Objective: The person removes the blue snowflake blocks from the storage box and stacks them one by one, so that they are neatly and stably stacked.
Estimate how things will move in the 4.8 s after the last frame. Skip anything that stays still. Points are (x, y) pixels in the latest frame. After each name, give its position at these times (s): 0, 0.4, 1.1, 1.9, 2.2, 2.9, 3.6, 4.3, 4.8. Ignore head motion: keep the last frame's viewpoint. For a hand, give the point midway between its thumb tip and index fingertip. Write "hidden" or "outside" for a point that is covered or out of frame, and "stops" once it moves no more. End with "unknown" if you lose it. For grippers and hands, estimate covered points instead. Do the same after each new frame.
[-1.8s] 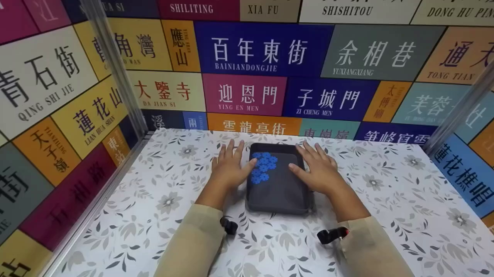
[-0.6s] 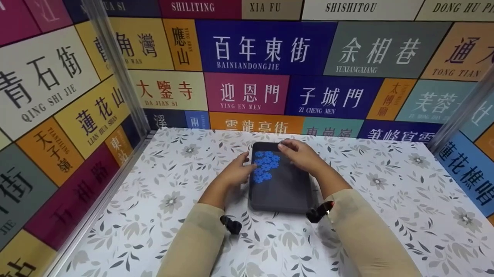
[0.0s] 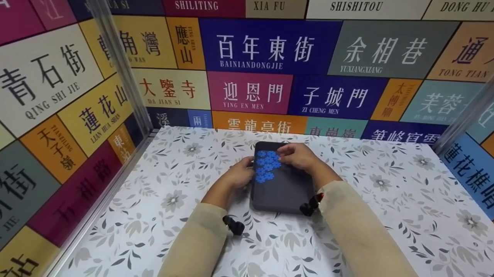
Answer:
blue snowflake block: (276, 165) (276, 165) (276, 165) (275, 163) (278, 162) (311, 162) (323, 169) stops
right hand: (283, 152) (282, 155) (281, 161) (282, 159) (285, 155) (318, 155) (332, 162) stops

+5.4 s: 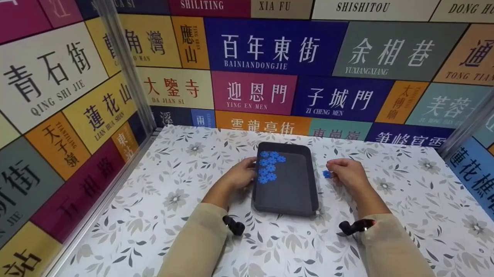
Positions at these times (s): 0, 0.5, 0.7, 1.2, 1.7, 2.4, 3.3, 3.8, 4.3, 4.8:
blue snowflake block: (281, 158) (281, 158) (281, 158) (281, 158) (281, 158) (281, 158) (282, 159) (283, 157) (298, 153) (322, 159)
right hand: (331, 161) (320, 158) (315, 155) (299, 147) (290, 144) (287, 151) (286, 155) (290, 152) (305, 146) (331, 154)

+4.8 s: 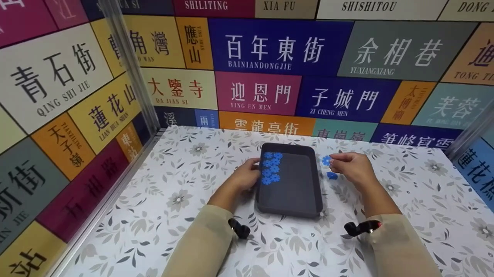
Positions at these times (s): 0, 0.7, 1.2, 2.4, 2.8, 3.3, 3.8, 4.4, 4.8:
blue snowflake block: (326, 160) (332, 175) stops
right hand: (335, 155) (341, 168) (340, 169) (340, 164) (328, 157) (315, 155) (297, 152) (284, 150) (282, 157)

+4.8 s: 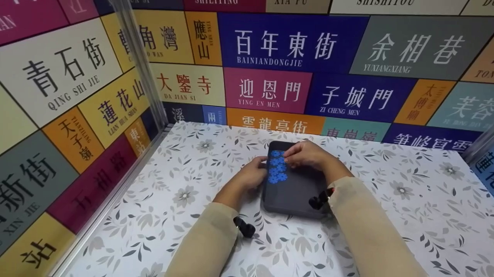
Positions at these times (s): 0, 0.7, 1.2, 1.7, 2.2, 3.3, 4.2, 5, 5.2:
blue snowflake block: (283, 176) (283, 176) (282, 176) (282, 175) (287, 166) (339, 168) (341, 175) stops
right hand: (289, 156) (288, 171) (287, 172) (289, 171) (295, 159) (346, 162) (350, 169) (333, 157) (327, 152)

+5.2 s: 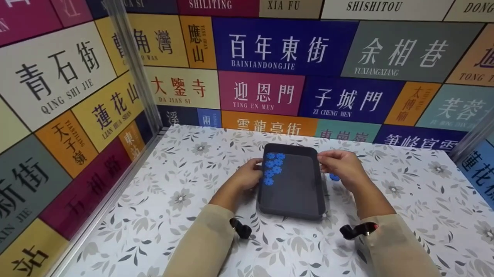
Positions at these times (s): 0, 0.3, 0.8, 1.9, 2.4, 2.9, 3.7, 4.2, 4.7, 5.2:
blue snowflake block: (277, 169) (277, 169) (277, 169) (277, 169) (277, 169) (277, 169) (278, 170) (279, 161) (299, 153) (326, 163)
right hand: (321, 153) (307, 147) (293, 142) (286, 155) (283, 163) (283, 166) (284, 166) (285, 154) (306, 146) (333, 156)

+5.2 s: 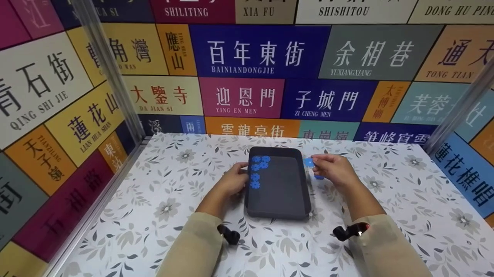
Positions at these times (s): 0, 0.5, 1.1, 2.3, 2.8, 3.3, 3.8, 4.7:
blue snowflake block: (310, 162) (321, 170) (320, 174) stops
right hand: (316, 155) (328, 163) (329, 167) (329, 169) (324, 160) (296, 149) (285, 144) (272, 153)

